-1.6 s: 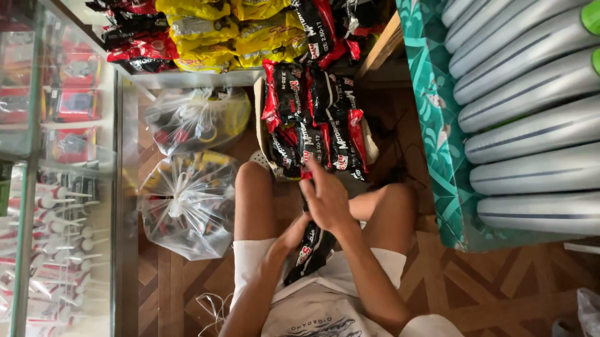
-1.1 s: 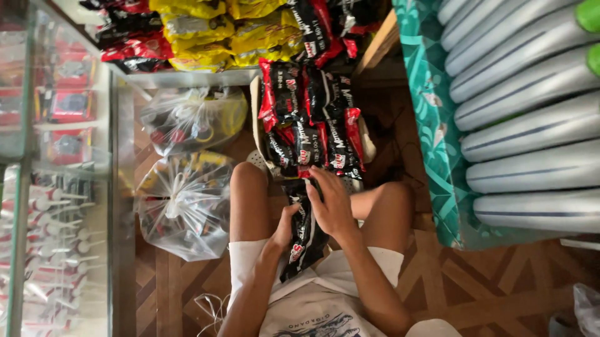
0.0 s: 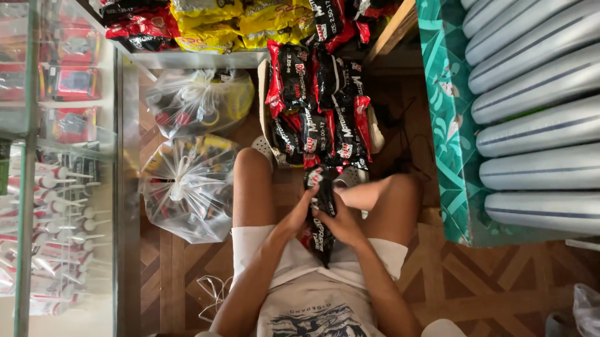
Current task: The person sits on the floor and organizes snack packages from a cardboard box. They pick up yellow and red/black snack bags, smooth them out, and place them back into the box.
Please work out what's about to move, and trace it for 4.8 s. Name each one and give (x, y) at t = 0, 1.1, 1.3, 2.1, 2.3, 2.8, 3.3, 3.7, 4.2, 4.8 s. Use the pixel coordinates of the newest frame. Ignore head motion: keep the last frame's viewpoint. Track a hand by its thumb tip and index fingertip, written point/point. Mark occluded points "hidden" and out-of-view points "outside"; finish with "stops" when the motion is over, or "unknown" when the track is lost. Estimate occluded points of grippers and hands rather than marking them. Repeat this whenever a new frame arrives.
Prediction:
black and red packet: (321, 215) (320, 219) (321, 231) (308, 202) (305, 193) (292, 136) (291, 130) stops
left hand: (315, 188)/(329, 198) (320, 199)/(318, 196) (321, 208)/(321, 219) (307, 191)/(307, 187) (298, 184)/(291, 180) (291, 184)/(270, 180) (302, 190)/(278, 181) (306, 195)/(288, 182) (315, 210)/(303, 195) (307, 218)/(306, 198)
right hand: (315, 213)/(324, 189) (336, 222)/(346, 225) (333, 206)/(348, 200) (303, 206)/(319, 184) (298, 190)/(301, 184) (278, 136)/(299, 127) (278, 131)/(302, 115) (282, 145)/(294, 119) (342, 145)/(350, 139) (323, 211)/(326, 209)

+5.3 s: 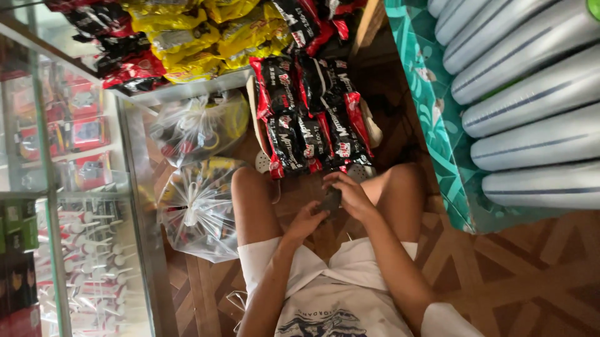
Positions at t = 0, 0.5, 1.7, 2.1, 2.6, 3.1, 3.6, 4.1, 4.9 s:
black and red packet: (314, 84) (314, 84) (314, 84) (316, 80) (319, 124) (300, 218) (309, 238) (304, 239) (311, 230)
small dark grey cloth: (331, 199) (309, 202) (304, 191) (303, 192) (297, 178) (328, 190) (331, 200) (325, 201) (292, 231)
left hand: (328, 210)/(327, 204) (301, 198)/(300, 193) (303, 197)/(304, 194) (302, 199)/(298, 194) (288, 176)/(294, 171) (271, 204)/(292, 196) (295, 226)/(302, 213) (289, 226)/(295, 212) (292, 215)/(306, 214)
right hand: (333, 185)/(325, 179) (318, 200)/(313, 196) (299, 99)/(313, 76) (312, 82)/(335, 65) (342, 114)/(327, 121) (318, 193)/(318, 187) (334, 197)/(327, 196) (339, 197)/(334, 184) (292, 254)/(298, 220)

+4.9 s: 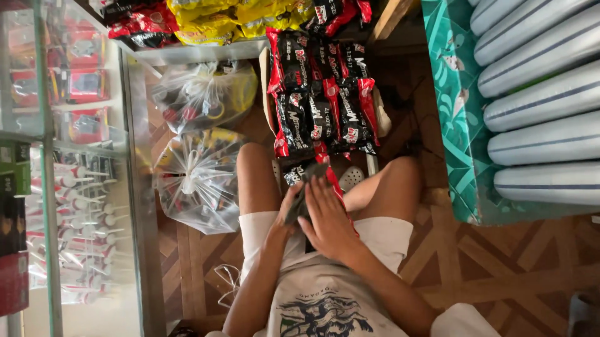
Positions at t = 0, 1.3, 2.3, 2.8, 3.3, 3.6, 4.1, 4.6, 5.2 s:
black and red packet: (317, 201) (315, 208) (293, 185) (291, 176) (314, 200) (313, 198) (311, 192) (309, 186) (313, 205)
small dark grey cloth: (304, 195) (309, 158) (337, 185) (322, 182) (316, 152) (326, 158) (308, 202) (293, 201) (311, 172)
left hand: (298, 185)/(313, 186) (296, 180)/(316, 178) (278, 177)/(293, 171) (282, 179)/(294, 170) (314, 198)/(311, 181) (306, 195)/(306, 180) (302, 192)/(300, 178) (284, 177)/(307, 178) (300, 184)/(310, 177)
right hand: (301, 219)/(311, 185) (308, 166)/(319, 151) (319, 216)/(328, 189) (305, 208)/(325, 177) (317, 159)/(322, 146) (301, 191)/(305, 162) (308, 213)/(314, 191) (295, 220)/(288, 194) (313, 174)/(319, 159)

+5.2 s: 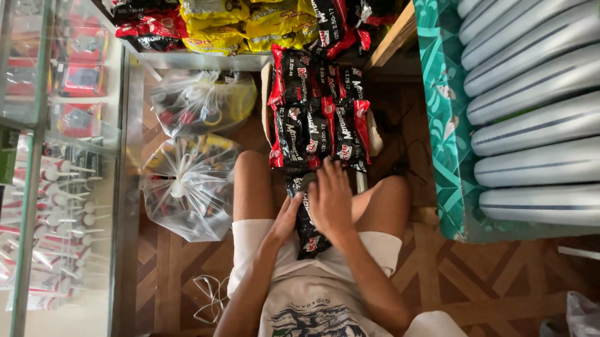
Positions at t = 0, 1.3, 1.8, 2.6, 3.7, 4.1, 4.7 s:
black and red packet: (309, 215) (292, 194) (296, 198) (322, 200) (302, 191) (300, 187) (296, 193)
small dark grey cloth: (311, 182) (306, 200) (296, 209) hidden hidden (337, 237) (313, 197)
left hand: (298, 194)/(307, 188) (281, 191)/(295, 186) (276, 195)/(297, 194) (319, 184)/(300, 165) (293, 183)/(298, 177) (291, 186)/(302, 173) (293, 186)/(314, 185)
right hand: (314, 184)/(320, 170) (303, 229)/(320, 191) (296, 230)/(296, 197) (332, 206)/(340, 183) (302, 236)/(315, 195) (338, 244)/(329, 226) (317, 228)/(325, 187)

